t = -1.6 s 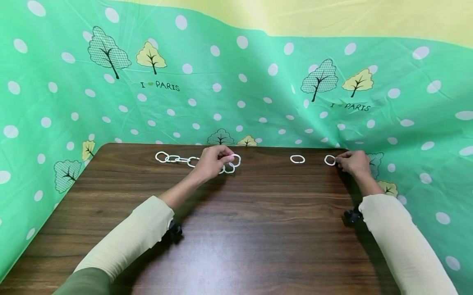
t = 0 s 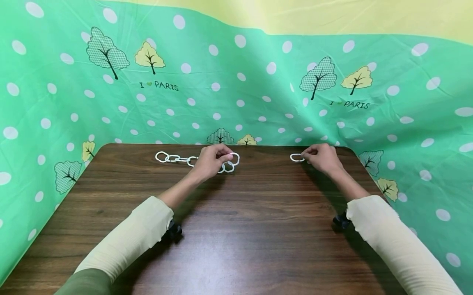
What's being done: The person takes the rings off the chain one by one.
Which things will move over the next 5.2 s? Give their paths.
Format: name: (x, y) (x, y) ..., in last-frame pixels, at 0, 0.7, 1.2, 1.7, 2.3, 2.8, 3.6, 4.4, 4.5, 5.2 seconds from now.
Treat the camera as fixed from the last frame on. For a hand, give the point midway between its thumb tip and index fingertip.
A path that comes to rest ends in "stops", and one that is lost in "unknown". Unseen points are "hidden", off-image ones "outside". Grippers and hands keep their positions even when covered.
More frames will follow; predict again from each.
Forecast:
white plastic ring: (234, 159) (233, 159) (233, 159) (232, 159) (233, 159) (234, 159) (234, 157) (232, 151) stops
right hand: (310, 155) (288, 155) (271, 154) (258, 156) (251, 155) (245, 157) (243, 155) (242, 150) stops

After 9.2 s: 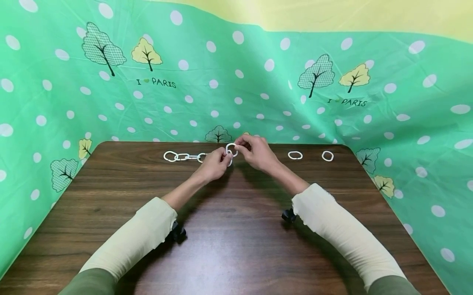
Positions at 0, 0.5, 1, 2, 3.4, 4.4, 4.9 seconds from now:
white plastic ring: (231, 150) (233, 150) (241, 152) (271, 157) (305, 165) (309, 164) (310, 164)
right hand: (242, 147) (243, 146) (251, 148) (281, 153) (316, 161) (323, 162) (317, 157)

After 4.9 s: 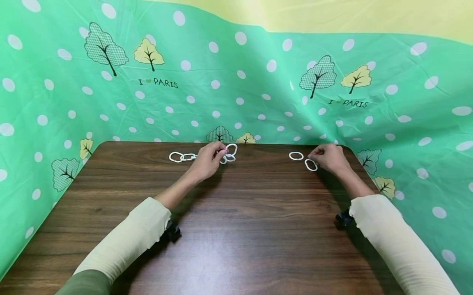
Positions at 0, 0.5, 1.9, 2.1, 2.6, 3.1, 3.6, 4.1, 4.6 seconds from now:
white plastic chain: (194, 157) (193, 157) (195, 157) (196, 157) (197, 157) (197, 157) (196, 157) (200, 159) (205, 159)
left hand: (233, 151) (233, 151) (234, 152) (235, 152) (236, 153) (236, 153) (236, 154) (243, 165) (249, 166)
right hand: (318, 157) (300, 154) (261, 154) (257, 154) (247, 152) (245, 152) (246, 151) (249, 150) (250, 151)

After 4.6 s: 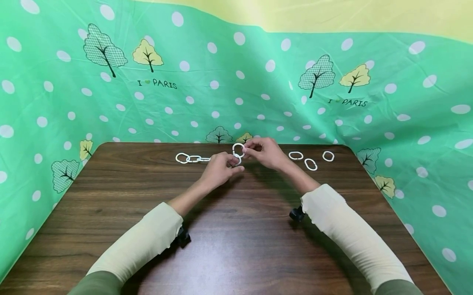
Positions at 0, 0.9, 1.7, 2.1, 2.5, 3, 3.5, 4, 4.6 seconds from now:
white plastic ring: (239, 150) (237, 151) (236, 152) (237, 153) (242, 151) (255, 153) (270, 157) (282, 161) (293, 165)
left hand: (249, 166) (240, 156) stops
right hand: (250, 151) (249, 151) (248, 152) (248, 152) (252, 151) (266, 152) (281, 156) (293, 159) (304, 163)

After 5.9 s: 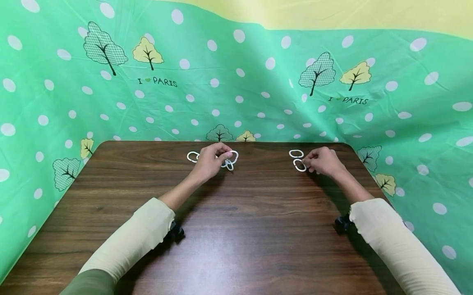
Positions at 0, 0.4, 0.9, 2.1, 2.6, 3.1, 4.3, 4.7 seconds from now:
white plastic chain: (214, 160) (214, 160) (213, 160) (222, 163) (223, 163) (223, 163) (216, 158) (217, 158)
left hand: (239, 153) (238, 153) (238, 152) (240, 150) (241, 151) (241, 151) (243, 163) (240, 163)
right hand: (312, 163) (305, 161) (290, 158) (255, 151) (245, 151) (243, 152) (244, 146) (244, 146)

